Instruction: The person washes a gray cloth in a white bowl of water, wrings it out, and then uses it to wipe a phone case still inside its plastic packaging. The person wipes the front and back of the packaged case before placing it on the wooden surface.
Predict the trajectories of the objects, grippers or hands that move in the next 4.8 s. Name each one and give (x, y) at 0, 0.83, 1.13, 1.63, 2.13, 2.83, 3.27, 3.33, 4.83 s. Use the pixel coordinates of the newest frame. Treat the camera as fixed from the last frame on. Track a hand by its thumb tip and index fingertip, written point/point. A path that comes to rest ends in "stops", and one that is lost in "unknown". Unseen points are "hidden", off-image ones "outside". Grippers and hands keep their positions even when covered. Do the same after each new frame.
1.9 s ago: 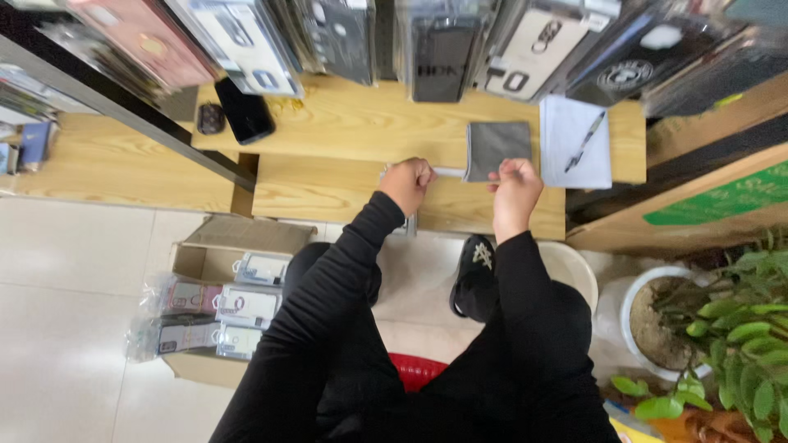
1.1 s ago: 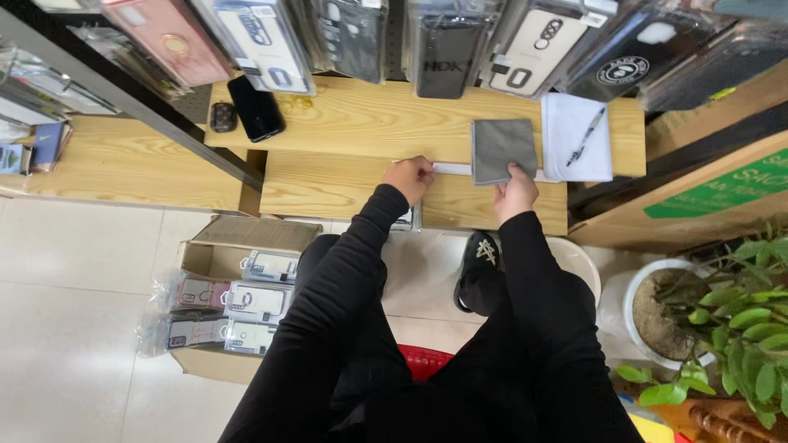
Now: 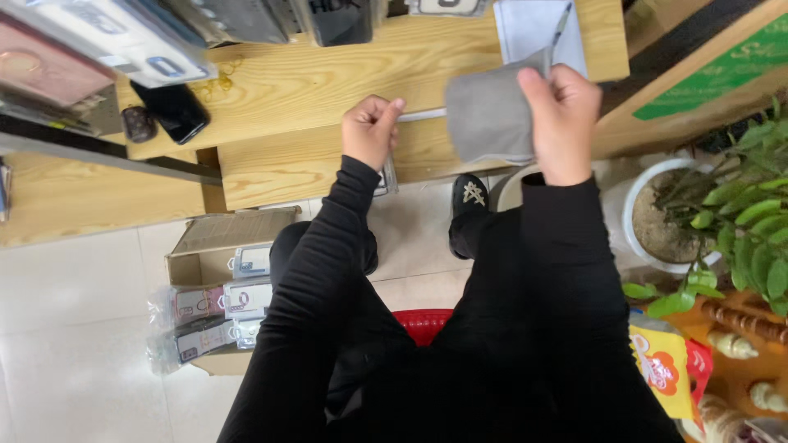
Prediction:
gray cloth: (492, 114) (543, 215) (543, 215) (543, 215) (543, 215) (589, 150) (471, 144) (454, 159) (413, 279)
white plastic bowl: (532, 199) (532, 199) (532, 199) (557, 207) (564, 217) (636, 171) (497, 164) (475, 180) (424, 272)
left hand: (401, 106)/(393, 126) (398, 277)/(394, 280) (420, 296)/(422, 279) (422, 282)/(426, 281) (381, 298)/(386, 298) (289, 328)/(271, 360) (277, 333)/(277, 357) (284, 320)/(283, 332) (340, 265)/(342, 233)
right hand: (527, 83)/(551, 118) (559, 248)/(568, 254) (545, 248)/(539, 256) (537, 247)/(544, 256) (553, 263)/(561, 270) (687, 249)/(697, 234) (550, 236)/(569, 212) (531, 243)/(549, 221) (480, 226)/(475, 191)

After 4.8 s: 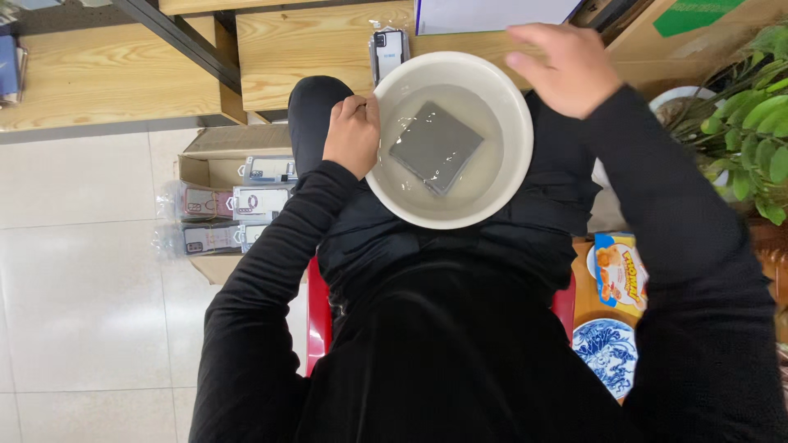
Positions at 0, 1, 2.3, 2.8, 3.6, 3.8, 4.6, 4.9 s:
gray cloth: (436, 146) (436, 146) (436, 146) (427, 151) (441, 160) (437, 165) (439, 144) (436, 148)
left hand: (365, 138)/(372, 99) outside (422, 56)/(402, 79) (404, 65)/(394, 65) (437, 117)/(420, 126) (434, 122)/(418, 128) (431, 108)/(426, 127) (435, 101)/(444, 122)
right hand: (513, 60)/(511, 34) (462, 68)/(480, 72) outside/(308, 434) (416, 166)/(409, 140) (451, 127)/(458, 129) (452, 136)/(464, 140) (446, 109)/(447, 125) (441, 106)/(434, 123)

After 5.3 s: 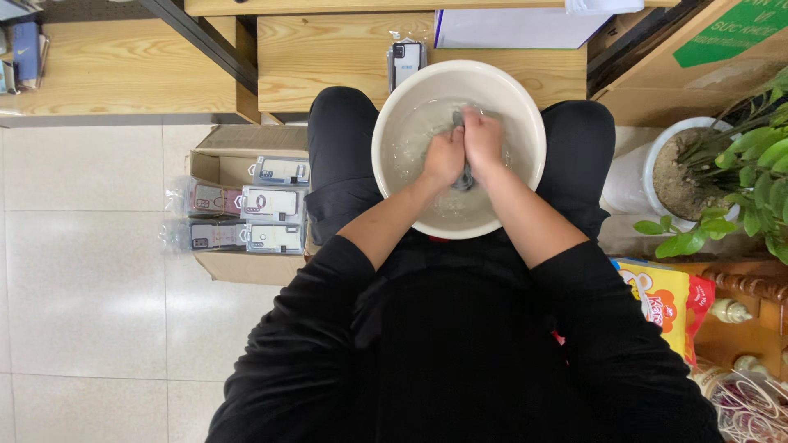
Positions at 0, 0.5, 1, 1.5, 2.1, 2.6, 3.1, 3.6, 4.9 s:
left hand: (463, 124)/(473, 144) (434, 117)/(425, 131) (457, 109)/(464, 128) (451, 108)/(465, 128) (450, 111)/(462, 129) (461, 117)/(469, 136) (444, 108)/(449, 130) (460, 121)/(454, 140) (461, 133)/(466, 145)
right hand: (464, 107)/(457, 122) (464, 125)/(472, 140) (462, 104)/(453, 119) (456, 111)/(449, 131) (454, 115)/(444, 129) (462, 109)/(454, 120) (449, 122)/(448, 139) (465, 112)/(463, 130) (475, 110)/(470, 127)

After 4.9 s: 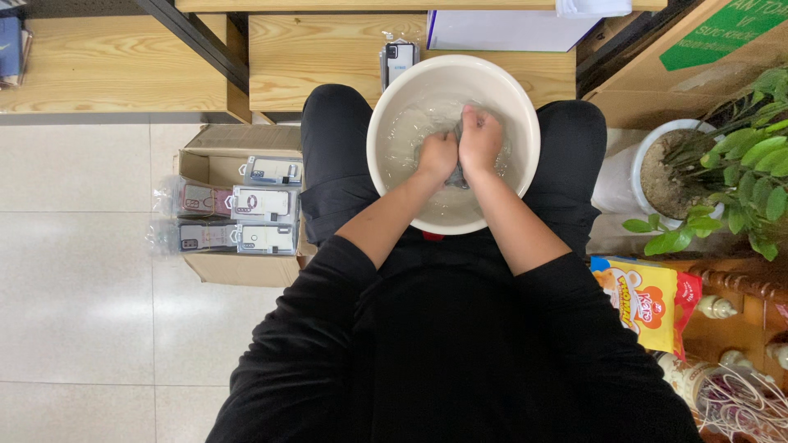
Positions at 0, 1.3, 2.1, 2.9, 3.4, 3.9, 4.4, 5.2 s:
gray cloth: (458, 154) (442, 136) (447, 139) (446, 131) (441, 148) (437, 137) (448, 140) (444, 139)
left hand: (455, 128)/(459, 141) (417, 114)/(418, 128) (450, 95)/(459, 116) (440, 103)/(427, 109) (446, 97)/(455, 112) (423, 84)/(438, 103) (439, 118)/(424, 124) (443, 94)/(452, 112)
right hand: (469, 106)/(464, 123) (457, 121)/(474, 127) (444, 109)/(440, 129) (462, 97)/(466, 110) (447, 108)/(443, 125) (445, 113)/(441, 132) (464, 137)/(478, 122) (446, 113)/(441, 130)

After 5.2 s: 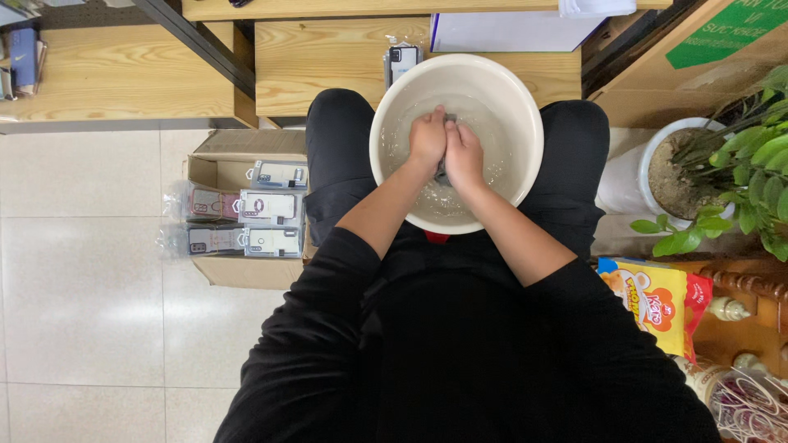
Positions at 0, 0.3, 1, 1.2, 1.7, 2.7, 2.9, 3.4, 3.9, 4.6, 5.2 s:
gray cloth: (446, 148) (448, 158) (444, 158) (443, 158) (442, 154) (448, 153) (455, 137) (456, 141) (454, 140) (489, 100) (451, 135)
left hand: (444, 103)/(453, 121) (458, 117)/(465, 133) (438, 130)/(429, 141) (440, 126)/(432, 140) (444, 105)/(460, 121) (432, 143)/(422, 125) (439, 147)/(438, 113) (440, 137)/(454, 103) (459, 168)/(455, 117) (461, 144)/(472, 131) (445, 122)/(454, 116)
right hand: (447, 122)/(442, 139) (454, 111)/(448, 127) (450, 132)/(461, 142) (449, 121)/(456, 138) (446, 114)/(446, 135) (458, 109)/(467, 128) (471, 83)/(496, 106) (468, 118)/(488, 119) (457, 143)/(461, 135) (509, 67)/(522, 75) (474, 116)/(459, 95)

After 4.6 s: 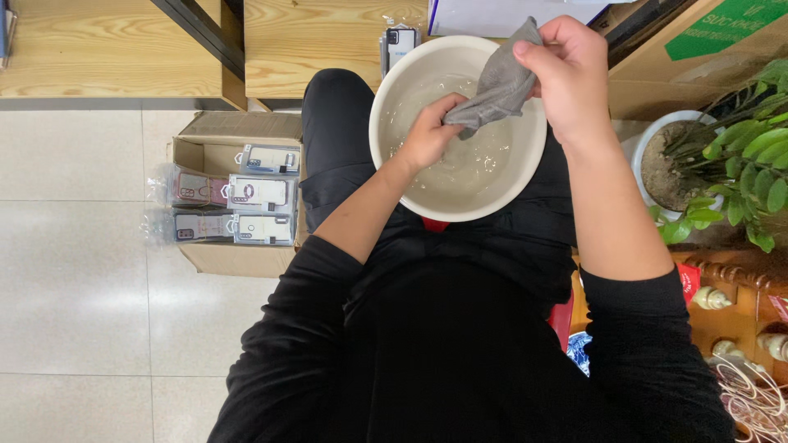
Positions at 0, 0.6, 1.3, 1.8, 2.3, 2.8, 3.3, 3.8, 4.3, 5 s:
gray cloth: (496, 86) (454, 121) (447, 124) (463, 142) (454, 135) (442, 131) (465, 101) (453, 132) (438, 113) (469, 101)
left hand: (465, 131)/(476, 118) (449, 107)/(459, 102) (437, 106)/(440, 79) (427, 149)/(473, 110) (442, 128)/(449, 130) (450, 150)/(445, 143) (442, 113)/(467, 78) (453, 130)/(457, 124) (446, 132)/(444, 131) (446, 126)/(466, 77)
right hand: (519, 52)/(532, 60) (478, 102)/(464, 80) (431, 143)/(439, 144) (440, 144)/(447, 146) (440, 151)/(446, 148) (454, 138)/(457, 133) (450, 128)/(468, 127) (448, 159)/(462, 158) (449, 118)/(454, 111) (464, 134)/(471, 133)

